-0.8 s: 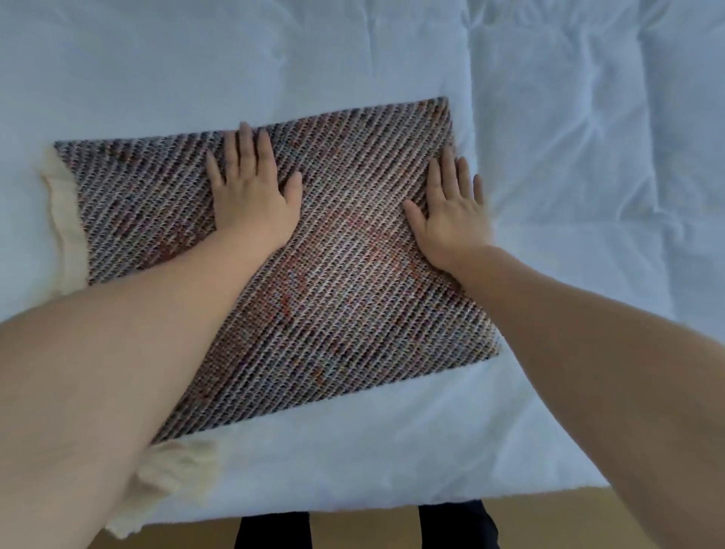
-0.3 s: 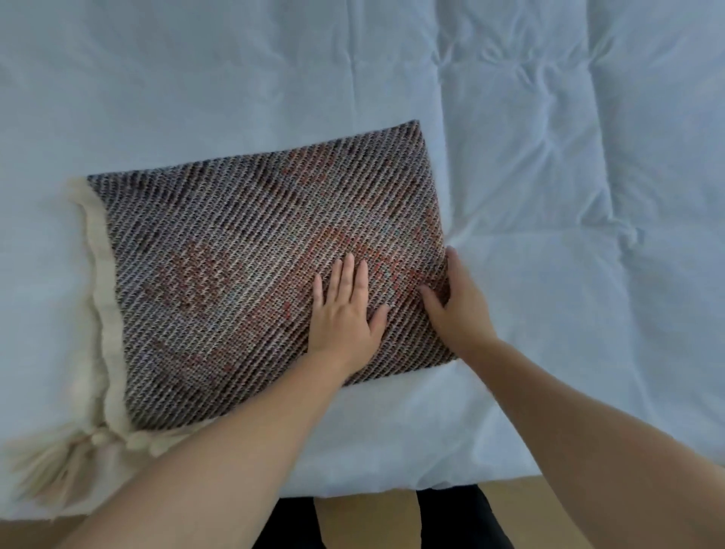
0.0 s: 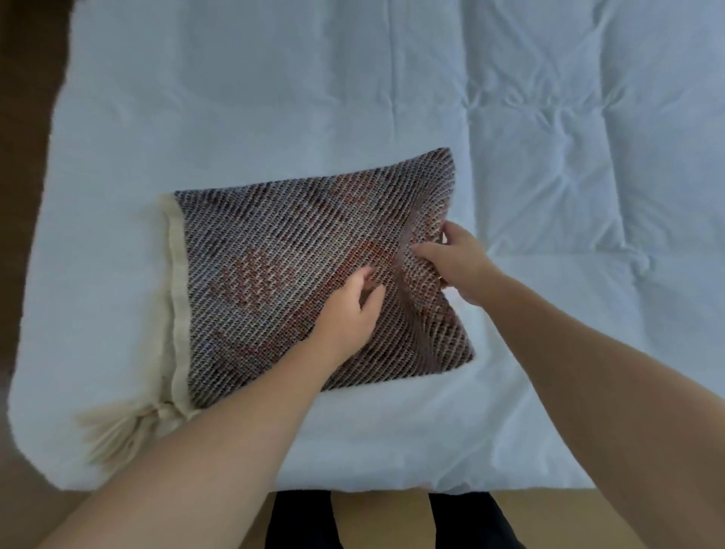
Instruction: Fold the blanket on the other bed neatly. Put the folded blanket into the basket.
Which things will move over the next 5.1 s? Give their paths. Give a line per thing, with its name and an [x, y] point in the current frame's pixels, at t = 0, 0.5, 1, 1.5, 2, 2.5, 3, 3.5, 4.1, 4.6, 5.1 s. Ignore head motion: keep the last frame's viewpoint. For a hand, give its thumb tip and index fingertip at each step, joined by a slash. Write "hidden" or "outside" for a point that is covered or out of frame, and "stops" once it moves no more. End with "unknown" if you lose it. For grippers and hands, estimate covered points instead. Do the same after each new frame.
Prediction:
woven patterned blanket with tassels: [317, 281] [250, 289] [241, 287] [249, 291] [263, 302] [248, 291] [247, 291] [244, 299] [409, 505] hidden hidden
left hand: [382, 286]/[372, 265] [248, 351]/[241, 314] [150, 385]/[151, 355] [138, 307]/[123, 273] [214, 223]/[196, 192] [224, 288]/[197, 256] [192, 290]/[160, 276] [183, 285]/[183, 281] [289, 254]/[294, 216] unknown
right hand: [413, 250]/[419, 242] [240, 257]/[250, 221] [150, 295]/[163, 251] [162, 240]/[173, 205] [265, 218]/[293, 184] [245, 302]/[286, 269] [276, 346]/[313, 308] [274, 294]/[283, 280] outside unknown

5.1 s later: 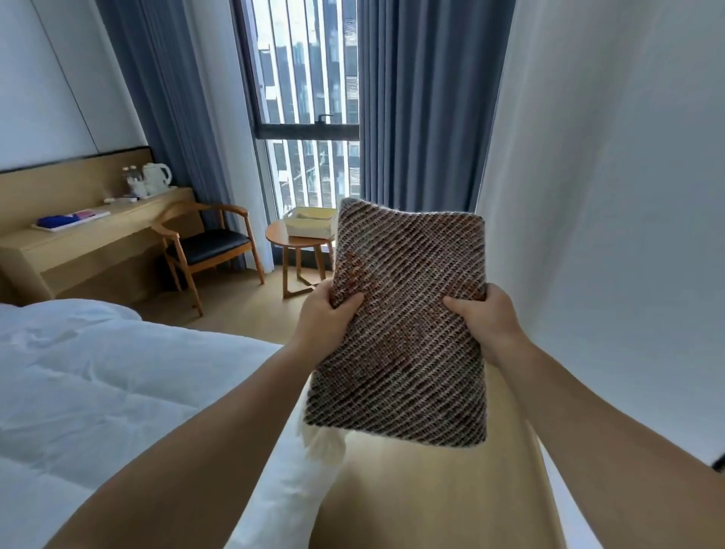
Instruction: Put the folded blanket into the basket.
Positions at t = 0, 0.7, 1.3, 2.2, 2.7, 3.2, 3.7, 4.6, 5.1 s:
woven patterned blanket with tassels: [404, 323] [373, 250] [411, 213] [370, 183] [355, 180] [341, 168] [322, 169] [315, 214] [315, 217]
left hand: [362, 292]/[355, 282] [346, 234]/[340, 231] [390, 205]/[385, 204] [356, 178]/[353, 177] [343, 173]/[338, 174] [329, 163]/[325, 166] [311, 167]/[309, 171] [302, 215]/[302, 218] [310, 216]/[301, 218]
right hand: [440, 299]/[456, 288] [394, 231]/[406, 224] [426, 199]/[432, 194] [380, 173]/[383, 171] [362, 169]/[363, 166] [346, 159]/[346, 157] [328, 163]/[327, 160] [311, 207]/[307, 207] [310, 211]/[305, 210]

